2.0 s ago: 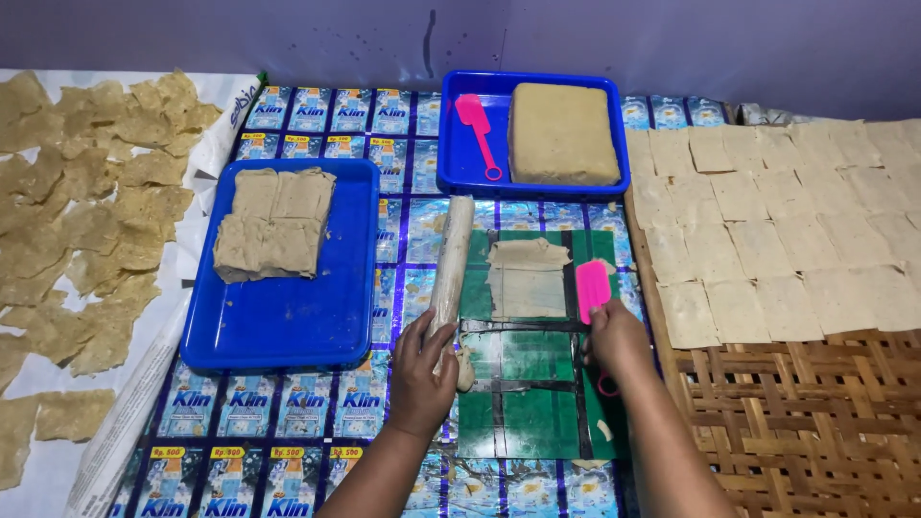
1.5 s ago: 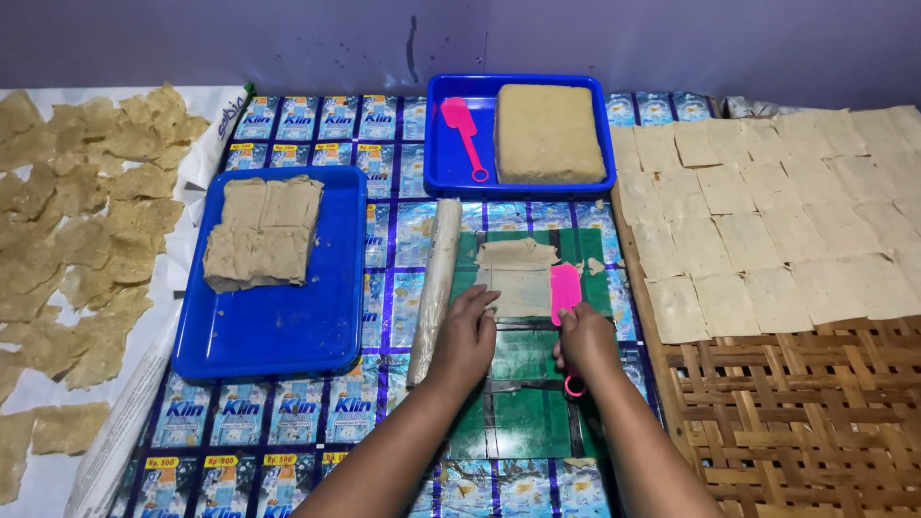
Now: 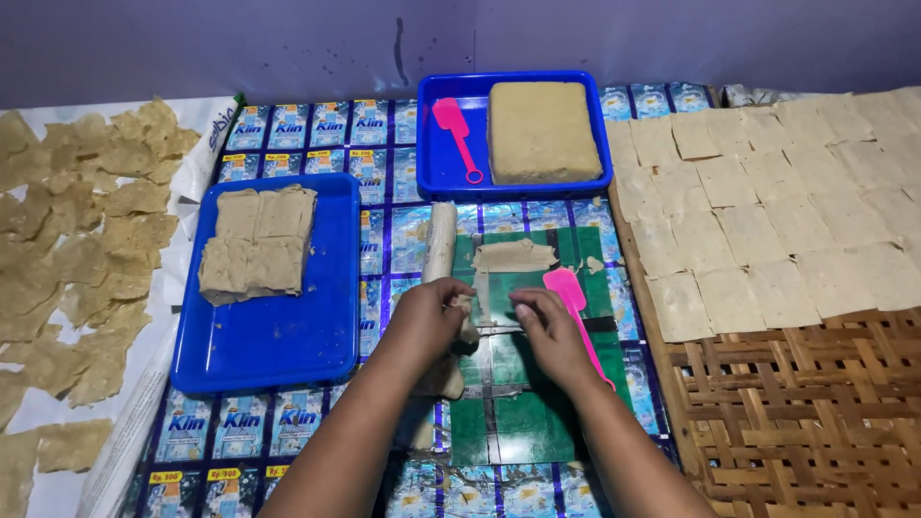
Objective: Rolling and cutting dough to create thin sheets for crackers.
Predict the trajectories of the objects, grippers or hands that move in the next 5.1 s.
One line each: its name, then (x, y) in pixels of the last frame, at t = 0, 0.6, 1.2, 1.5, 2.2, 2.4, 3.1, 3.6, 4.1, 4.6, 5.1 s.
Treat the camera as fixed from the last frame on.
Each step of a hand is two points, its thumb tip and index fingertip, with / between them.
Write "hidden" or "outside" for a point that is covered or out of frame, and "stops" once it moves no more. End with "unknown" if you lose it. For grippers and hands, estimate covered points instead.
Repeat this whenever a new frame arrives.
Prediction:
thin square dough sheet: (466, 317) (553, 372) (679, 327) (695, 358) (696, 370) (696, 368) (708, 351) (700, 360) stops
left hand: (465, 314)/(473, 297) (513, 323)/(524, 303) (552, 390)/(566, 387) (513, 458)/(525, 445) (509, 461)/(519, 453) stops
right hand: (520, 311)/(510, 297) (578, 371)/(564, 347) (706, 348)/(707, 322) (717, 378)/(719, 357) (718, 387)/(731, 367) (722, 386)/(726, 372) (721, 375)/(733, 360) (718, 385)/(726, 367) (728, 389)/(733, 376) (740, 390)/(743, 383) (744, 365)/(740, 361)

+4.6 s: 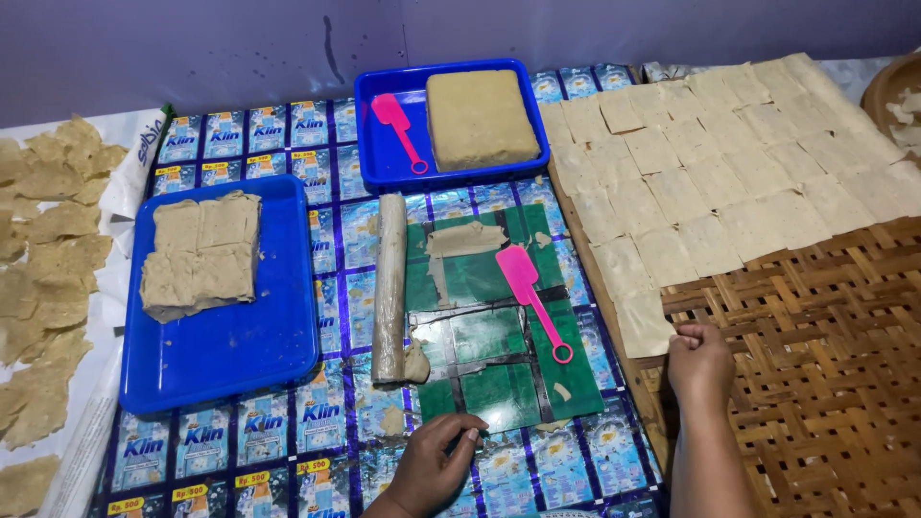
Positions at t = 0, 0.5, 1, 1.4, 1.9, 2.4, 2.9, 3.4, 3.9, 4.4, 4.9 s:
plastic-wrapped rolling pin: (390, 289) (390, 289) (390, 289) (390, 289) (390, 289) (390, 289) (388, 287) (391, 285) (381, 271) (380, 270) (462, 258)
pink plastic spatula: (530, 294) (530, 294) (530, 294) (530, 294) (530, 294) (530, 294) (519, 298) (512, 394) stops
thin square dough sheet: (645, 325) (648, 321) (650, 323) (647, 275) (647, 317) stops
left hand: (473, 437)/(482, 429) (473, 437)/(483, 431) (471, 436)/(481, 428) (471, 438)/(481, 430) (472, 437)/(481, 430) (471, 437)/(480, 428) (411, 328)/(407, 305) (408, 313)/(378, 268) (430, 260)/(449, 241) (391, 320)/(359, 280) (443, 257)/(429, 251)
right hand: (679, 343)/(682, 337) (680, 319)/(677, 317) (676, 330)/(676, 325) (691, 265)/(686, 266) (670, 337)/(674, 333) (675, 347)/(677, 342) (532, 329)/(546, 324) (512, 315)/(510, 310) (479, 254)/(464, 239) (511, 254)/(497, 241) (481, 226)/(497, 230)

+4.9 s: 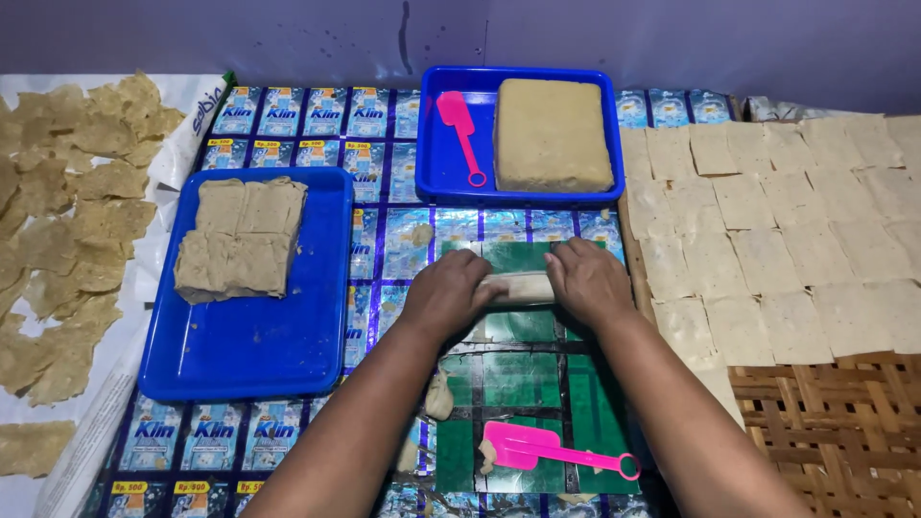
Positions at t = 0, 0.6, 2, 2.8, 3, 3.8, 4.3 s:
plastic-wrapped rolling pin: (518, 289) (517, 288) (525, 284) (510, 305) (509, 320) (515, 320) (513, 282)
left hand: (500, 289)/(484, 277) (484, 252)/(473, 271) (475, 257)/(469, 253) (471, 277)/(464, 254) (474, 301)/(464, 273) (476, 298)/(465, 266) (476, 239)/(457, 210)
right hand: (544, 259)/(561, 265) (548, 256)/(559, 266) (574, 201)/(593, 195) (539, 269)/(549, 233) (537, 294)/(550, 256) (551, 304)/(573, 268) (547, 243)/(554, 209)

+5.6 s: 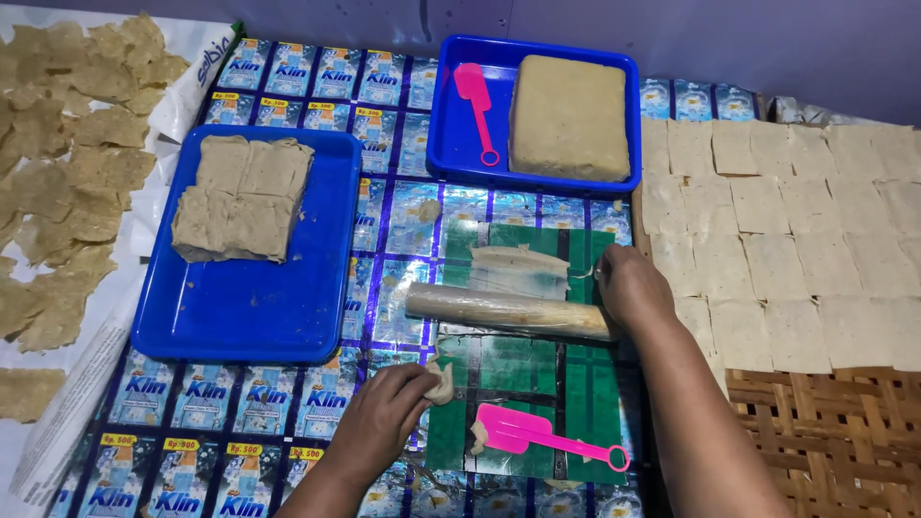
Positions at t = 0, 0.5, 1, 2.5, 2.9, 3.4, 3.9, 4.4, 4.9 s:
plastic-wrapped rolling pin: (509, 311) (498, 310) (588, 222) (515, 266) (512, 284) (515, 254) (512, 289) (516, 303) (516, 333)
flattened dough piece: (518, 275) (518, 275) (536, 295) (511, 290) stops
small dough lump: (439, 381) (447, 382) (553, 285) hidden hidden hidden hidden hidden hidden
left hand: (429, 403)/(435, 380) (439, 393)/(442, 377) (547, 291)/(545, 282) (479, 241)/(465, 214) (476, 268)/(464, 236) (474, 221)/(466, 194) (471, 268)/(464, 267) (473, 275)/(470, 244) (476, 345)/(471, 302)
right hand: (606, 272)/(607, 270) (539, 317)/(546, 287) (604, 297)/(634, 263) (540, 254)/(569, 220) (538, 279)/(568, 241) (544, 220)/(559, 180) (545, 286)/(565, 252) (556, 277)/(574, 244) (548, 348)/(580, 294)

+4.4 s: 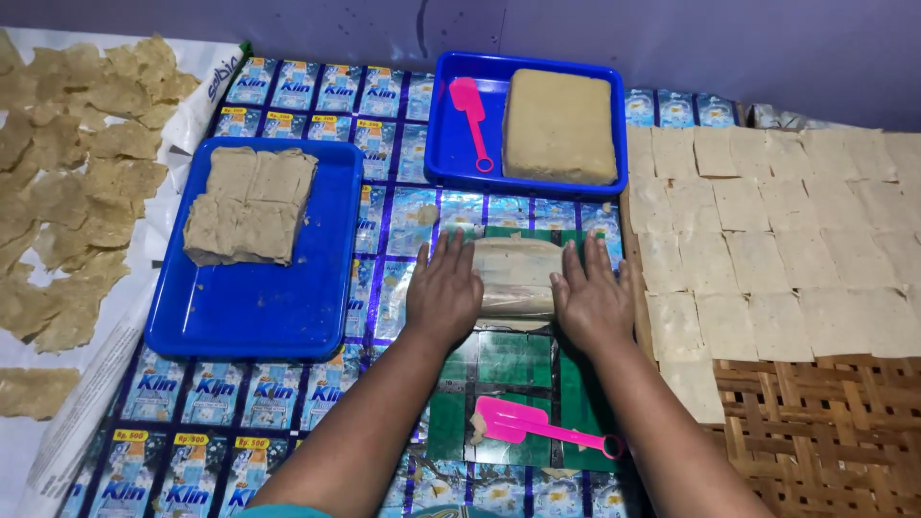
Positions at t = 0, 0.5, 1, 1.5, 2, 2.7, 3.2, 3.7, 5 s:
plastic-wrapped rolling pin: (515, 299) (516, 325) (413, 278) (405, 273) stops
pink plastic spatula: (540, 426) (540, 426) (538, 438) (634, 339) (634, 276) (609, 265) (562, 263) (585, 270) (551, 315)
left hand: (474, 274)/(470, 245) (478, 341)/(472, 300) (406, 340)/(372, 313) (400, 335)/(381, 306) stops
right hand: (553, 275)/(569, 244) (548, 342)/(576, 290) (509, 449)/(519, 415) (598, 328)/(589, 323) (593, 276)/(591, 272) (568, 272)/(569, 268) (517, 273)/(521, 266) (545, 271)/(548, 269) (510, 322)/(516, 324)

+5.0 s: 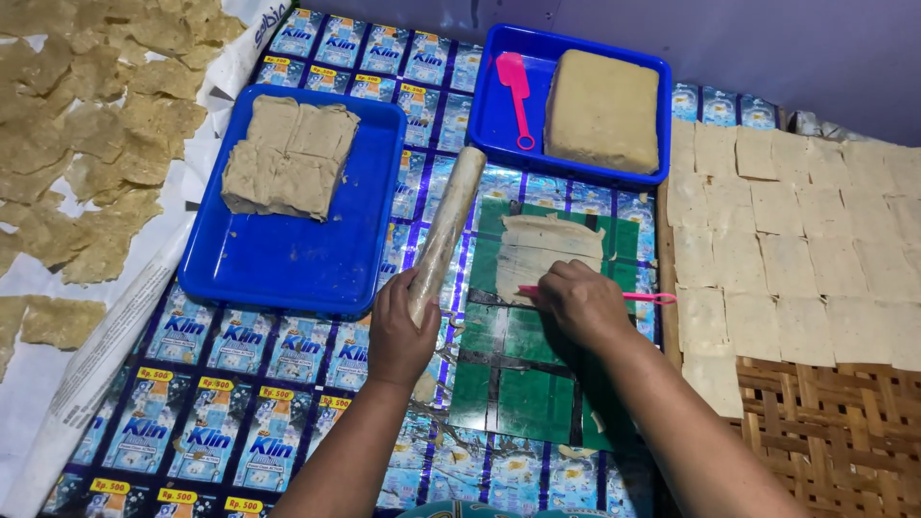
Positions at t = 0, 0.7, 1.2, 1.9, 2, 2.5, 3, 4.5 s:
pink plastic spatula: (590, 294) (623, 360) (589, 363) (593, 304) (589, 307) (517, 363) (518, 327) (634, 266)
right hand: (545, 298)/(551, 301) (611, 354)/(631, 336) (585, 330)/(598, 327) (591, 274)/(606, 270) (589, 274)/(605, 272) (516, 328)/(527, 323) (520, 293)/(531, 288) (628, 263)/(636, 271)

